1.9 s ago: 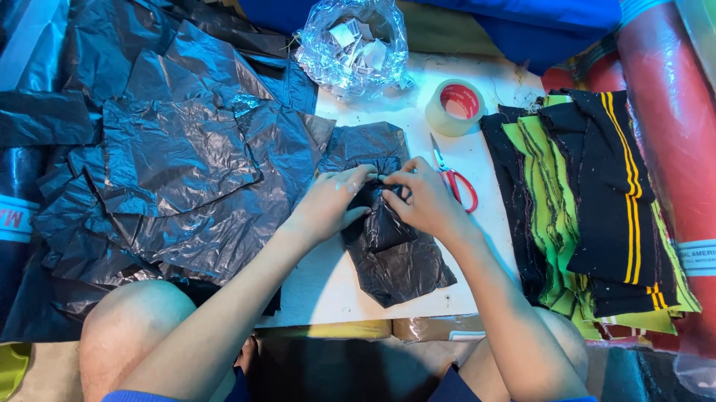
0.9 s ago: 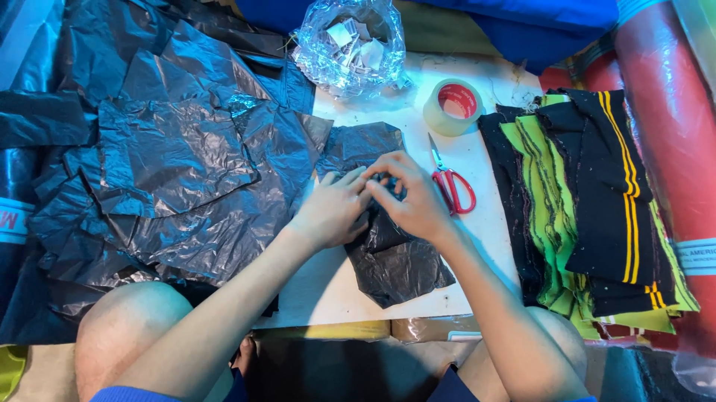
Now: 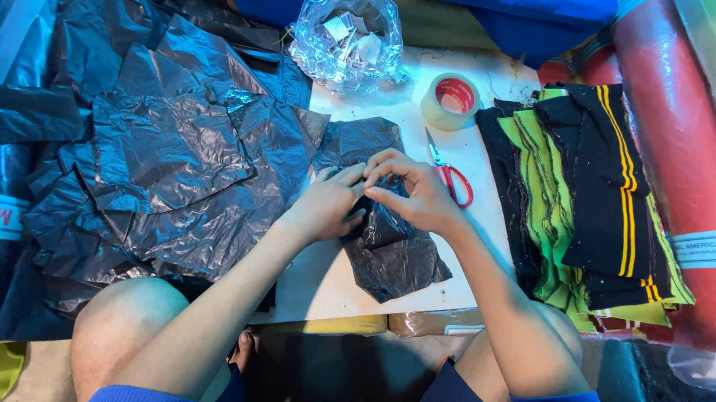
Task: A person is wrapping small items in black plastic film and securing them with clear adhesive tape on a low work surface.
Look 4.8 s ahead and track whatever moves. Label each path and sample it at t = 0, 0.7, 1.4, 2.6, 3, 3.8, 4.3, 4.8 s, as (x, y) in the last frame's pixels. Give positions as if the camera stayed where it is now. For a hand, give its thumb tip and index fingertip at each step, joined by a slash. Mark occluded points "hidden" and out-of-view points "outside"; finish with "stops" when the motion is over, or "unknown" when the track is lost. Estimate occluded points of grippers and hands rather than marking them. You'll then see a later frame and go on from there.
strip of clear tape: hidden (394, 152) (376, 173) (377, 179) (381, 180) stops
left hand: (362, 220)/(363, 192) (366, 213)/(373, 192) (369, 209)/(374, 193) (365, 179)/(364, 156) (367, 182)/(362, 151) (372, 183)/(367, 151) (368, 178)/(368, 151) (364, 184)/(379, 179)
right hand: (366, 191)/(364, 189) (403, 159)/(404, 154) (382, 168)/(391, 155) (388, 179)/(394, 168) (392, 180)/(399, 170) (396, 175)/(402, 165) (395, 179)/(403, 171) (403, 179)/(403, 175)

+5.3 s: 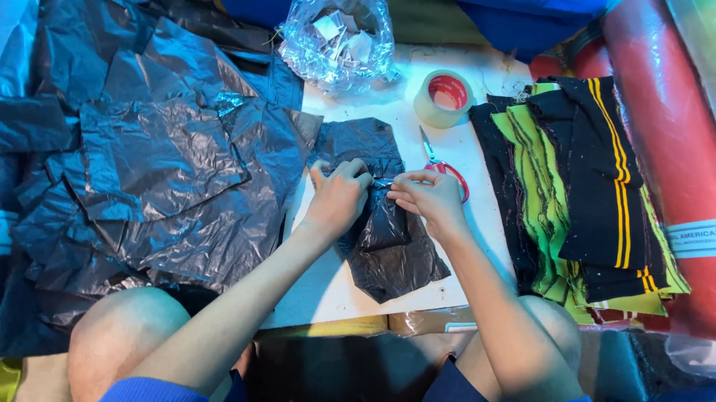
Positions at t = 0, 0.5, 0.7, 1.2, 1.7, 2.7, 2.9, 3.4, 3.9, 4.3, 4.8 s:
black plastic-wrapped package: (379, 207) (385, 208) (387, 208) (382, 209) (381, 206) (381, 207) (379, 206) (368, 190) (380, 189) (372, 165) (372, 172)
left hand: (360, 189)/(370, 186) (364, 192)/(371, 188) (362, 197)/(370, 192) (366, 201)/(366, 197) (363, 203)/(371, 183) (356, 196)/(360, 189) (356, 202)/(359, 195) (387, 176)/(381, 176) (364, 198)/(359, 185) (338, 146)/(338, 145) (359, 172)/(324, 138)
right hand: (398, 178)/(400, 177) (400, 179)/(400, 176) (401, 179)/(402, 177) (399, 180)/(408, 180) (395, 183)/(400, 180) (386, 181)/(405, 184) (384, 182)/(403, 183) (394, 154)/(380, 165) (397, 154)/(400, 164) (408, 147)/(396, 163) (400, 162)/(415, 139)

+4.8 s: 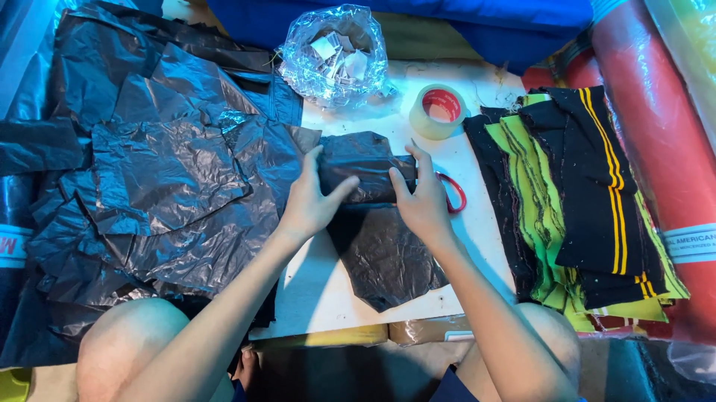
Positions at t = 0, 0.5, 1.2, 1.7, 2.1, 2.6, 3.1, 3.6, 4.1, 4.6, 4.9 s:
black plastic-wrapped package: (367, 179) (359, 188) (361, 189) (359, 188) (360, 188) (362, 189) (359, 191) stops
white barcode sticker: hidden hidden hidden hidden hidden hidden hidden hidden hidden (348, 69) (360, 130)
left hand: (355, 179)/(321, 147) (342, 208)/(347, 169) (352, 206)/(341, 173) (329, 198)/(323, 191) (328, 203)/(323, 181) (342, 199)/(348, 192) (351, 204)/(352, 190) (321, 125)/(326, 118) (342, 96)/(340, 99) (350, 83)/(352, 64) (354, 120)/(358, 120)
right hand: (395, 168)/(409, 145) (381, 206)/(370, 172) (381, 196)/(378, 174) (397, 187)/(399, 176) (403, 186)/(409, 174) (384, 195)/(384, 185) (374, 198)/(372, 180) (355, 97)/(358, 93) (364, 91)/(365, 91) (352, 70)/(354, 65) (364, 121)/(367, 119)

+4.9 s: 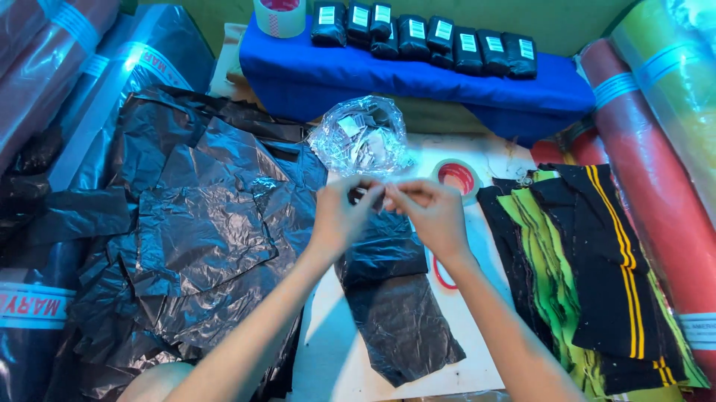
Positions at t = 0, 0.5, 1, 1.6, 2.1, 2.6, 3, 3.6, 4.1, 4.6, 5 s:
white barcode sticker: (383, 198) (375, 241) (382, 248) (385, 247) (385, 242) (386, 243) (380, 223) (357, 215) (385, 235) (389, 243) (381, 250)
white sticker backing paper: hidden hidden hidden hidden hidden hidden (413, 218) (391, 182) hidden hidden hidden
left hand: (378, 189)/(381, 189) (371, 239)/(368, 225) (378, 265)/(384, 246) (381, 257)/(383, 241) (379, 252)/(383, 243) (379, 248)/(383, 243) (364, 231)/(369, 230) (347, 224)/(350, 224) (369, 243)/(377, 234) (377, 261)/(371, 225) (372, 257)/(374, 254)
right hand: (387, 191)/(390, 188) (384, 242)/(381, 243) (385, 268)/(380, 258) (391, 246)/(384, 246) (392, 244)/(386, 245) (392, 243)/(387, 245) (433, 218)/(423, 222) (405, 181)/(400, 186) (403, 225)/(400, 234) (397, 241)/(396, 239) (383, 257)/(383, 237)

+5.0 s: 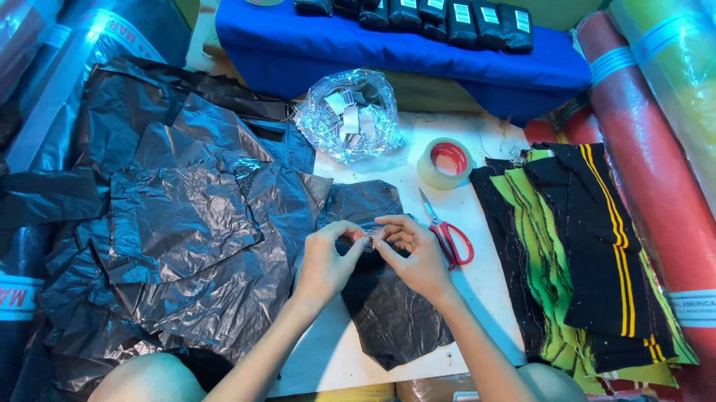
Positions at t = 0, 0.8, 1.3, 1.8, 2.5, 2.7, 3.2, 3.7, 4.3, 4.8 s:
black plastic-wrapped package: (375, 243) (375, 243) (375, 243) (375, 243) (369, 241) (367, 241) (371, 238) (369, 243) (366, 223) (384, 233)
left hand: (363, 242)/(365, 239) (357, 233)/(357, 226) (356, 243)/(356, 226) (357, 250)/(361, 236) (365, 253)/(366, 246) (362, 255)/(362, 250) (349, 245)/(344, 222) (351, 253)/(339, 229) (365, 241)/(346, 230) (379, 262)/(363, 228)
right hand: (375, 241)/(375, 220) (385, 231)/(383, 223) (383, 234)/(383, 229) (383, 235)/(381, 228) (380, 237)/(385, 220) (378, 242)/(373, 240) (392, 232)/(406, 220) (381, 239)/(399, 209) (370, 231)/(423, 199) (388, 212)/(391, 225)

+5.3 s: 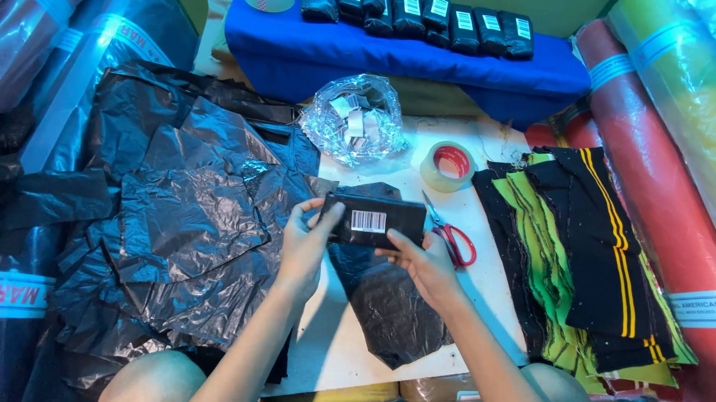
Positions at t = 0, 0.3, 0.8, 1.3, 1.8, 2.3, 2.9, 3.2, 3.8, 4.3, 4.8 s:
black plastic-wrapped package: (373, 221) (370, 223) (352, 66) (351, 44) (353, 40) (347, 37) (338, 27) (338, 27) (351, 27) (352, 45) (343, 45)
white barcode sticker: (368, 221) (365, 216) (345, 53) (348, 34) (350, 38) (349, 32) (338, 19) (338, 19) (348, 19) (348, 39) (342, 38)
left hand: (342, 207)/(325, 200) (344, 210)/(326, 190) (325, 185)/(326, 182) (341, 174)/(342, 174) (342, 121)/(343, 83) (338, 101)/(341, 62) (334, 238)/(336, 233) (355, 236)/(356, 229) (351, 77)/(350, 44) (343, 98)/(350, 51) (360, 216)/(357, 206)
right hand: (390, 234)/(390, 227) (406, 239)/(395, 245) (377, 82)/(370, 94) (371, 80)/(403, 63) (360, 87)/(356, 58) (370, 83)/(354, 48) (404, 258)/(404, 254) (400, 263)/(398, 256) (359, 72)/(357, 29) (369, 86)/(353, 42) (410, 226)/(412, 219)

